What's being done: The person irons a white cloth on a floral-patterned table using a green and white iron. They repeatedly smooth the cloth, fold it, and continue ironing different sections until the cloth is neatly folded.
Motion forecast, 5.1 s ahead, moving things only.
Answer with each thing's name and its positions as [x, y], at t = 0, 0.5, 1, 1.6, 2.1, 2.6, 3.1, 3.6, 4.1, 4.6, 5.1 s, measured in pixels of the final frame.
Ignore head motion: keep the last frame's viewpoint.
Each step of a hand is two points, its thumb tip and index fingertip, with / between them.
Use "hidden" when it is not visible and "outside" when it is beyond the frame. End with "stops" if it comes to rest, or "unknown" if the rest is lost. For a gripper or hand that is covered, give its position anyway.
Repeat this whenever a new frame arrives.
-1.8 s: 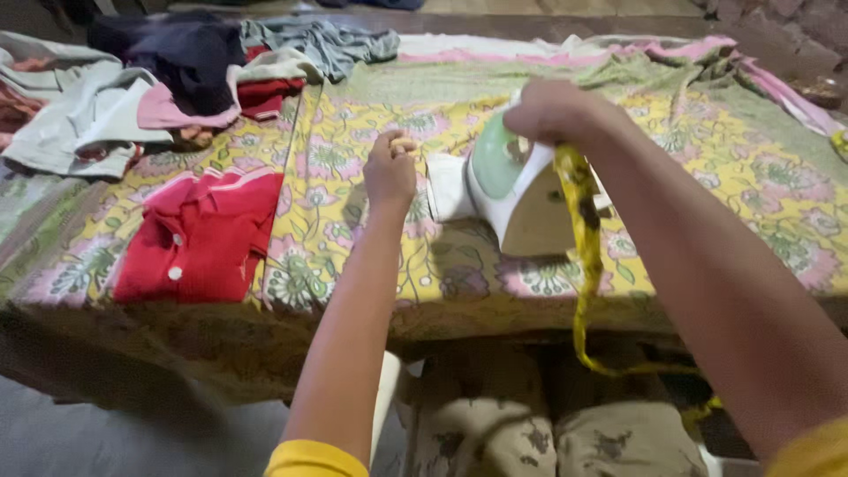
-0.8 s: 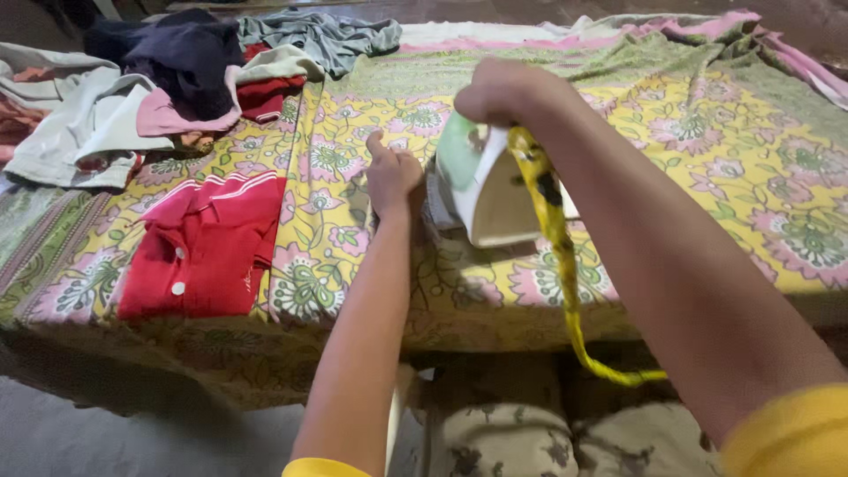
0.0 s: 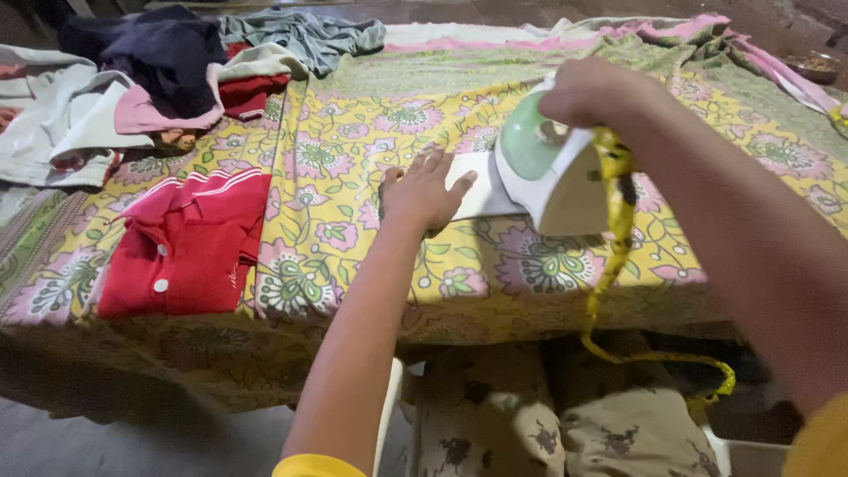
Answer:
green and white iron: [551, 162] [624, 165] [597, 151] [519, 173] [565, 174] [587, 166] [672, 168] [524, 159] [512, 185] [572, 179] [655, 180]
left hand: [471, 177]/[446, 150] [477, 181]/[445, 151] [436, 175]/[432, 147] [440, 176]/[434, 151] [438, 174]/[433, 152] [438, 174]/[433, 151] [432, 169]/[428, 147] [423, 146]/[417, 132] [445, 162]/[449, 143] [466, 177]/[438, 148] [467, 180]/[439, 148]
right hand: [556, 108]/[572, 105] [636, 115]/[646, 107] [614, 97]/[608, 99] [517, 118]/[525, 107] [568, 122]/[575, 111] [601, 114]/[613, 112] [687, 115]/[696, 117] [524, 106]/[520, 106] [504, 128]/[513, 111] [579, 141]/[589, 115] [676, 132]/[670, 111]

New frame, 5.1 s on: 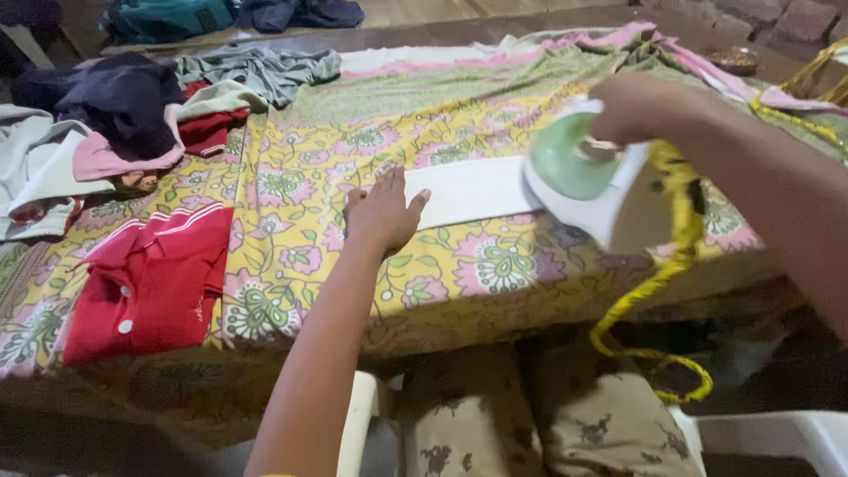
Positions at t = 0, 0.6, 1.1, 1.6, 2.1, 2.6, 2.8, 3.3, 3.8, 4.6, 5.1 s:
green and white iron: [596, 179] [750, 163] [611, 144] [506, 174] [508, 178] [475, 181] [466, 188] [449, 200] [427, 192] [478, 178] [569, 160]
left hand: [423, 192]/[395, 165] [423, 192]/[396, 167] [416, 191]/[400, 171] [407, 195]/[398, 172] [403, 196]/[396, 171] [395, 196]/[395, 174] [393, 201]/[395, 172] [394, 193]/[395, 169] [387, 191]/[394, 173] [391, 202]/[392, 172] [392, 200]/[393, 171]
right hand: [607, 134]/[601, 116] [746, 133]/[756, 95] [598, 112]/[591, 86] [520, 135]/[513, 109] [522, 140]/[523, 123] [480, 140]/[493, 119] [470, 141]/[479, 121] [431, 126]/[462, 128] [423, 124]/[450, 130] [480, 117]/[489, 119] [568, 103]/[592, 107]

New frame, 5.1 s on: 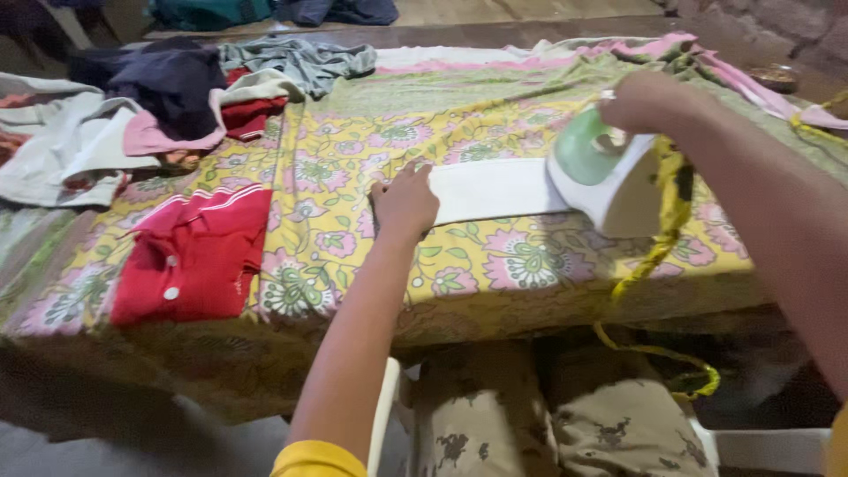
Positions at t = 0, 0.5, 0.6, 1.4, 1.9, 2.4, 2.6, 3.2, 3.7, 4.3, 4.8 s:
green and white iron: [607, 167] [784, 179] [768, 179] [783, 182] [846, 167] stops
white cloth: [496, 189] [496, 189] [496, 189] [512, 184] [523, 170] [557, 78] [567, 121] [547, 210] [538, 209] [538, 198] [540, 210]
left hand: [423, 193]/[426, 165] [426, 185]/[422, 167] [431, 184]/[425, 171] [501, 210]/[485, 213] [492, 164]/[490, 159] [468, 53]/[464, 49] [471, 76]/[459, 84] [480, 213]/[469, 200] [480, 220]/[478, 217] [477, 154]/[481, 147] [468, 219]/[473, 208]
right hand: [607, 111]/[629, 117] [761, 128]/[789, 116] [741, 138]/[762, 119] [625, 205]/[645, 188] [588, 176]/[577, 152] [677, 40]/[661, 42] [689, 57]/[681, 78] [631, 194]/[626, 179] [640, 236]/[620, 221] [649, 183]/[639, 174] [648, 212]/[641, 206]

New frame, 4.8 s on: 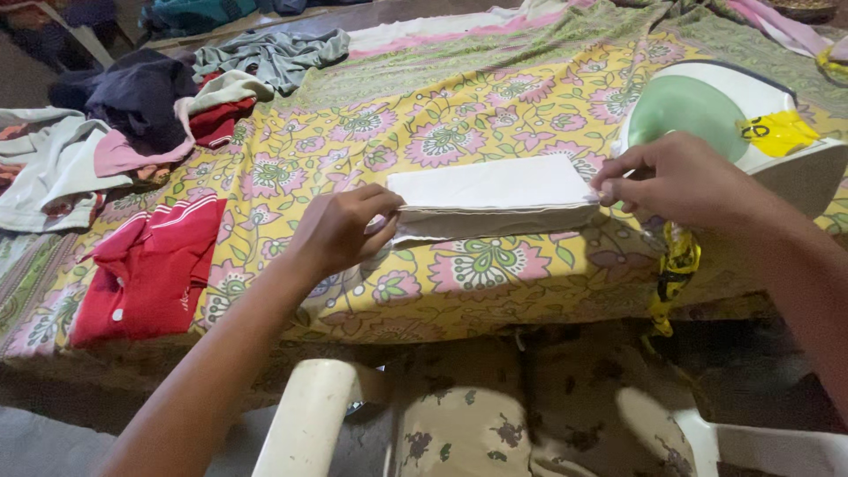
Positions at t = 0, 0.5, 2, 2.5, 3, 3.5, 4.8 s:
white cloth: [490, 197] [489, 197] [482, 197] [520, 175] [502, 50] [481, 190] [471, 199]
left hand: [393, 221]/[398, 208] [397, 240]/[400, 224] [477, 221]/[468, 184] [471, 187]/[473, 165] [483, 16]/outside [459, 234]/[461, 218] [434, 167]/[425, 178]
right hand: [601, 190]/[599, 181] [603, 210]/[590, 194] [549, 210]/[581, 172] [576, 150]/[578, 142] outside [551, 211]/[536, 205] [512, 165]/[525, 161]

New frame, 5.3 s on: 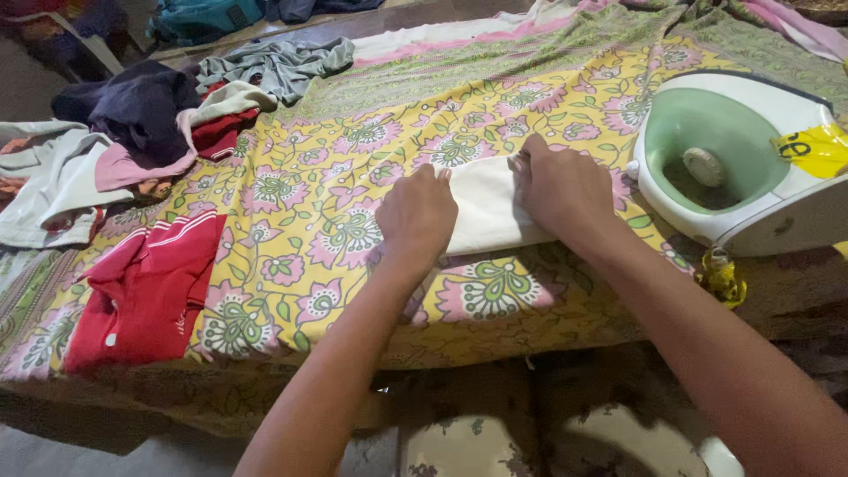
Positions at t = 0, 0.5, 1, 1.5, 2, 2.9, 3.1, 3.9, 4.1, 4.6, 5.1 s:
green and white iron: [739, 163] [739, 163] [739, 163] [739, 163] [739, 163] [785, 158] [844, 141] [562, 209] [546, 226] [554, 234] [592, 186]
white cloth: [488, 205] [479, 209] [468, 222] [485, 221] [492, 225] [489, 219] [496, 234] [420, 269] stops
left hand: [445, 175]/[432, 188] [440, 179]/[423, 188] [453, 197]/[450, 172] [466, 211]/[448, 176] [542, 241]/[529, 205] [534, 239]/[536, 194] [483, 232]/[474, 186] [421, 214]/[364, 167] [426, 214]/[379, 166] [459, 244]/[422, 191] [430, 218]/[398, 175]
right hand: [518, 167]/[532, 162] [511, 169]/[525, 165] [485, 200]/[494, 155] [514, 193]/[515, 163] [664, 198]/[712, 191] [658, 182]/[670, 185] [686, 155]/[719, 143] [506, 141]/[551, 110] [488, 154]/[543, 138] [506, 154]/[577, 173] [547, 103]/[622, 131]

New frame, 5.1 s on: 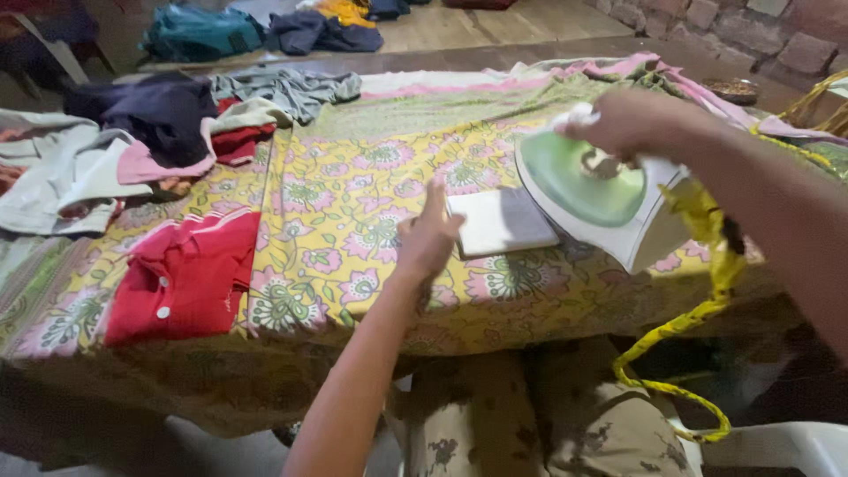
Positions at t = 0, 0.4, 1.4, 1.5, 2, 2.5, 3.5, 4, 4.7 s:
green and white iron: [599, 189] [515, 231] [531, 222] [539, 219] [574, 222] [608, 202] [513, 225] [530, 221] [553, 232]
left hand: [464, 216]/[432, 184] [419, 184]/[399, 185] [433, 186]/[431, 176] [434, 186]/[431, 177] [472, 235]/[458, 201] [453, 225]/[427, 189] [442, 218]/[445, 206] [457, 236]/[458, 217] [461, 243]/[459, 221]
right hand: [558, 136]/[609, 161] [468, 175]/[524, 194] [491, 164]/[544, 188] [495, 164]/[550, 187] [529, 165]/[584, 191] [567, 142]/[622, 170] [477, 170]/[519, 186] [487, 171]/[539, 191] [516, 175]/[568, 194]

